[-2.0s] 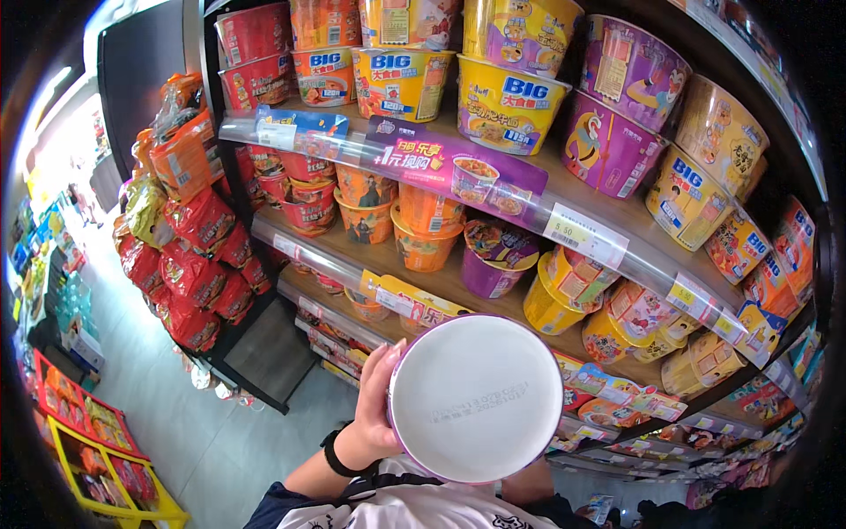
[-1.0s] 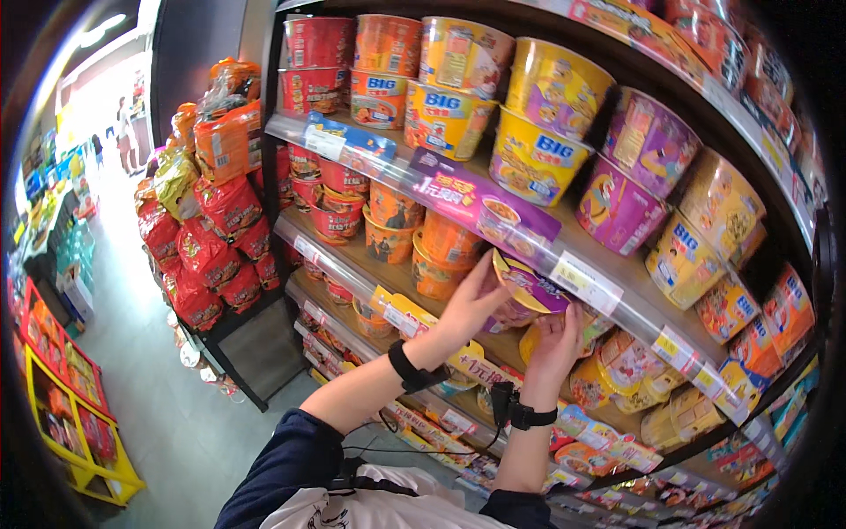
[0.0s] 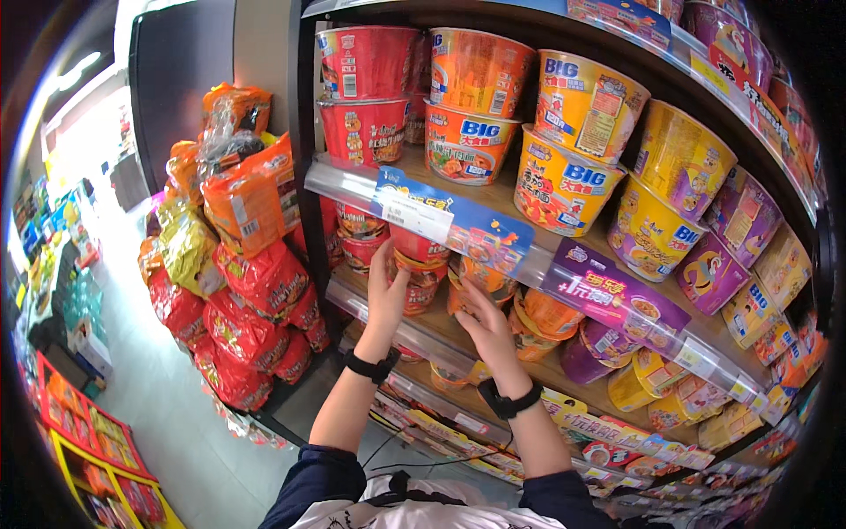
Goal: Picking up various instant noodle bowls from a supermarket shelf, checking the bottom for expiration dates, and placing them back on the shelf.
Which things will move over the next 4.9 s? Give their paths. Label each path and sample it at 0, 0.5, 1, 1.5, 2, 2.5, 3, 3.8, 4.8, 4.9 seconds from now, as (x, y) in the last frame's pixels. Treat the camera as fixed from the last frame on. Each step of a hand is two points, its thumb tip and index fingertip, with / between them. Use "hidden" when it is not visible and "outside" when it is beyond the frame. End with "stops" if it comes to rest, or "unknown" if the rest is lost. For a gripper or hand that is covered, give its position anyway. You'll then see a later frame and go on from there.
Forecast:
red noodle bowl: (420, 246) (411, 247) (387, 309) (419, 420) (383, 372) (369, 270) (406, 246) (414, 242) stops
left hand: (409, 267)/(402, 243) (373, 233)/(375, 215) (377, 356)/(348, 328) (360, 420)/(351, 367) (364, 405)/(336, 344) (339, 290)/(340, 269) (378, 233)/(379, 224) (405, 311)/(394, 283) (475, 284)/(462, 248) (468, 312)/(450, 268)
right hand: (466, 312)/(471, 282) (431, 262)/(450, 237) (413, 354)/(450, 300) (440, 398)/(457, 356) (427, 393)/(439, 336) (408, 305)/(419, 267) (431, 265)/(448, 234) (414, 319)/(423, 294) (487, 312)/(525, 282) (494, 321)/(530, 295)

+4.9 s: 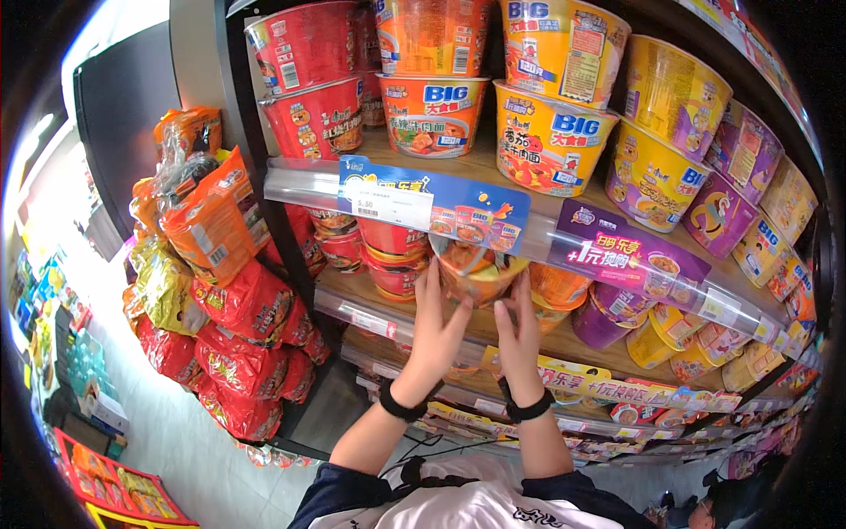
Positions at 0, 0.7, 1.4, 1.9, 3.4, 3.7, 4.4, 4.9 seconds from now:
orange noodle bowl: (477, 267) (452, 381) (452, 449) (406, 452) (466, 262) (486, 260) stops
orange noodle bowl: (558, 286) (558, 286) (558, 286) (558, 286) (558, 286) (558, 286) (558, 289) (551, 323)
left hand: (468, 300)/(440, 256) (431, 401)/(407, 356) (418, 430)/(402, 406) (360, 421)/(379, 383) (439, 274)/(439, 247) (466, 271)/(467, 244) (537, 275)/(535, 247) (513, 354)/(510, 311)
right hand: (499, 304)/(533, 269) (487, 397)/(533, 332) (518, 407)/(487, 375) (453, 492)/(489, 404) (513, 276)/(509, 251) (519, 274)/(519, 242) (591, 297)/(601, 271) (606, 346)/(616, 305)

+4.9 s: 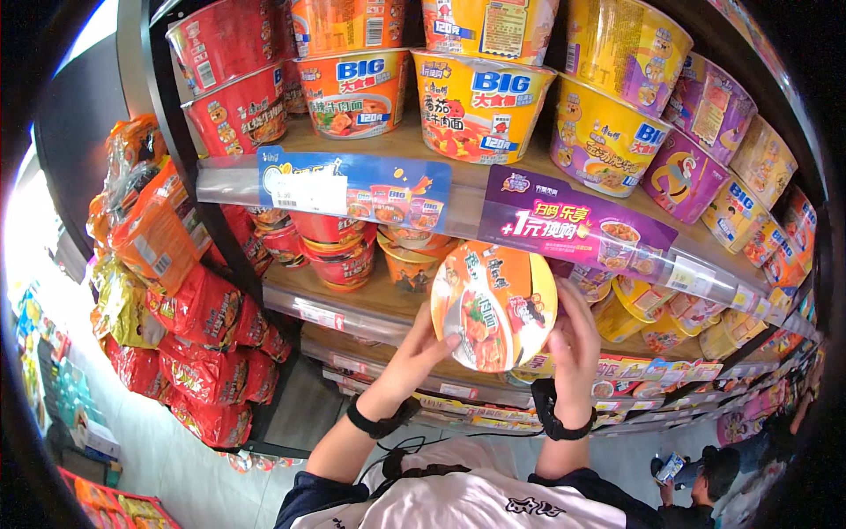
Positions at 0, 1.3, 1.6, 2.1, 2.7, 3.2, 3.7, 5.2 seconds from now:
purple noodle bowl: (584, 280) (584, 280) (584, 280) (584, 280) (584, 280) (584, 280) (584, 281) (630, 399)
orange noodle bowl: (494, 305) (438, 428) (450, 423) (445, 353) (493, 276) (497, 269) (494, 260) (494, 260)
right hand: (558, 327)/(567, 280) (441, 342)/(416, 337) (449, 351)/(431, 329) (508, 351)/(505, 310) (555, 302)/(552, 256) (528, 295)/(537, 254) (610, 299)/(619, 275) (633, 408)/(653, 354)

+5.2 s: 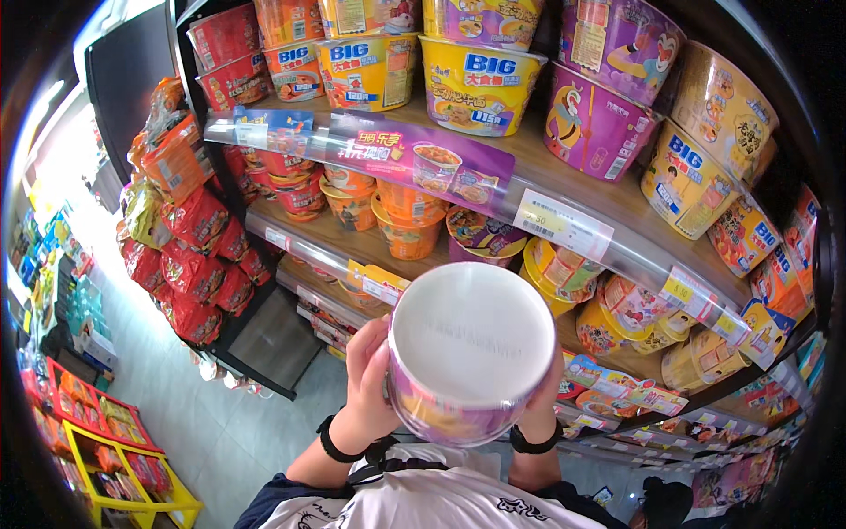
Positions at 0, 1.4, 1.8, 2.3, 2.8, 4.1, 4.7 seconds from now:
purple noodle bowl: (468, 354) (457, 267) (467, 257) (486, 235) (494, 231) stops
yellow noodle bowl: (563, 268) (563, 268) (563, 268) (563, 268) (571, 271) (479, 418) (486, 359)
left hand: (431, 374)/(390, 332) (436, 278)/(438, 271) (441, 272)/(438, 253) (484, 257)/(480, 232) (554, 269)/(556, 231) (427, 377)/(439, 328) (431, 390)/(429, 326)
right hand: (497, 382)/(533, 325) (523, 287)/(517, 253) (522, 283)/(520, 255) (532, 288)/(543, 256) (606, 275)/(618, 257) (530, 408)/(562, 379) (523, 395)/(559, 336)

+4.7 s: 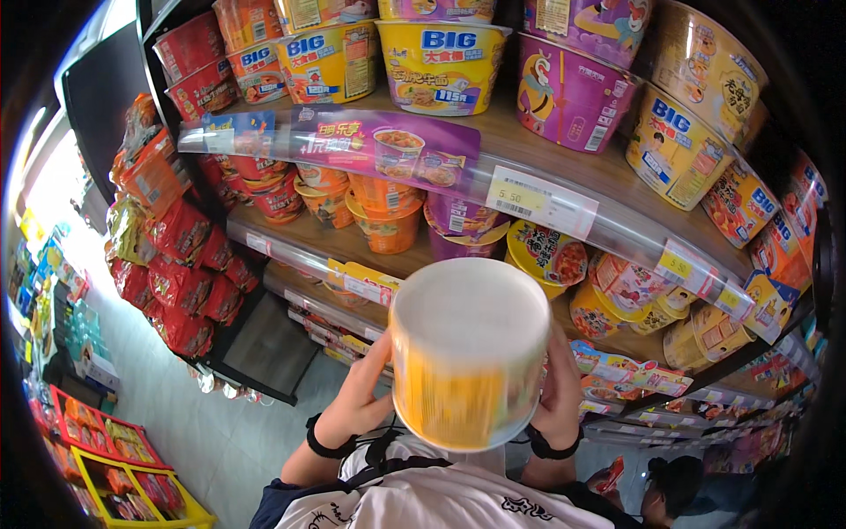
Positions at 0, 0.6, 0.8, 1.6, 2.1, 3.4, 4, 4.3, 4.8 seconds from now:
yellow noodle bowl: (469, 352) (537, 282) (545, 258) (557, 253) stops
yellow and pink noodle bowl: (628, 283) (628, 283) (628, 283) (641, 290) (616, 353) (461, 419) (489, 371) (595, 348) (641, 301)
left hand: (416, 388)/(408, 322) (478, 293)/(483, 266) (493, 273)/(499, 239) (609, 324)/(614, 260) (543, 411)/(572, 334) (418, 390)/(401, 345) (449, 390)/(448, 321) (544, 368)/(546, 304) (607, 347)/(621, 282)
right hand: (512, 388)/(544, 323) (588, 317)/(583, 289) (591, 303)/(597, 261) (674, 297)/(679, 284) (628, 415)/(661, 382) (500, 399)/(525, 374) (522, 409)/(565, 327) (620, 398)/(635, 349) (682, 351)/(678, 314)

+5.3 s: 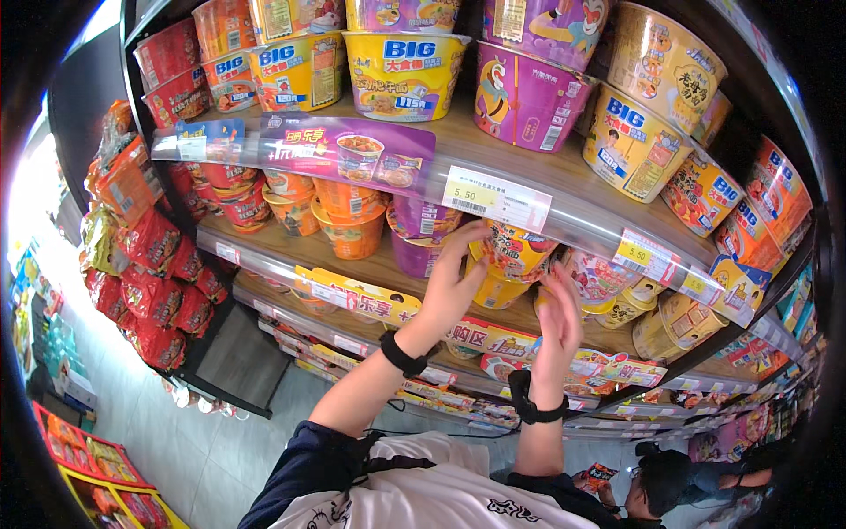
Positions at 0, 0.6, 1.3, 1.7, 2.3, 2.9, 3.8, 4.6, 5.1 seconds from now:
yellow noodle bowl: (516, 253) (521, 258) (480, 307) (437, 350) (403, 365) (427, 348) (410, 342) (507, 275) (510, 249)
left hand: (486, 263)/(493, 238) (513, 291)/(493, 233) (451, 329)/(441, 275) (409, 396)/(375, 322) (377, 390)/(339, 342) (394, 413)/(337, 362) (393, 391)/(347, 320) (467, 279)/(467, 251) (464, 265)/(464, 228)
right hand: (542, 309)/(555, 279) (551, 284)/(577, 256) (526, 356)/(543, 288) (470, 358)/(488, 301) (456, 399)/(475, 344) (468, 390)/(467, 330) (434, 364)/(464, 304) (556, 303)/(552, 278) (533, 284)/(554, 245)

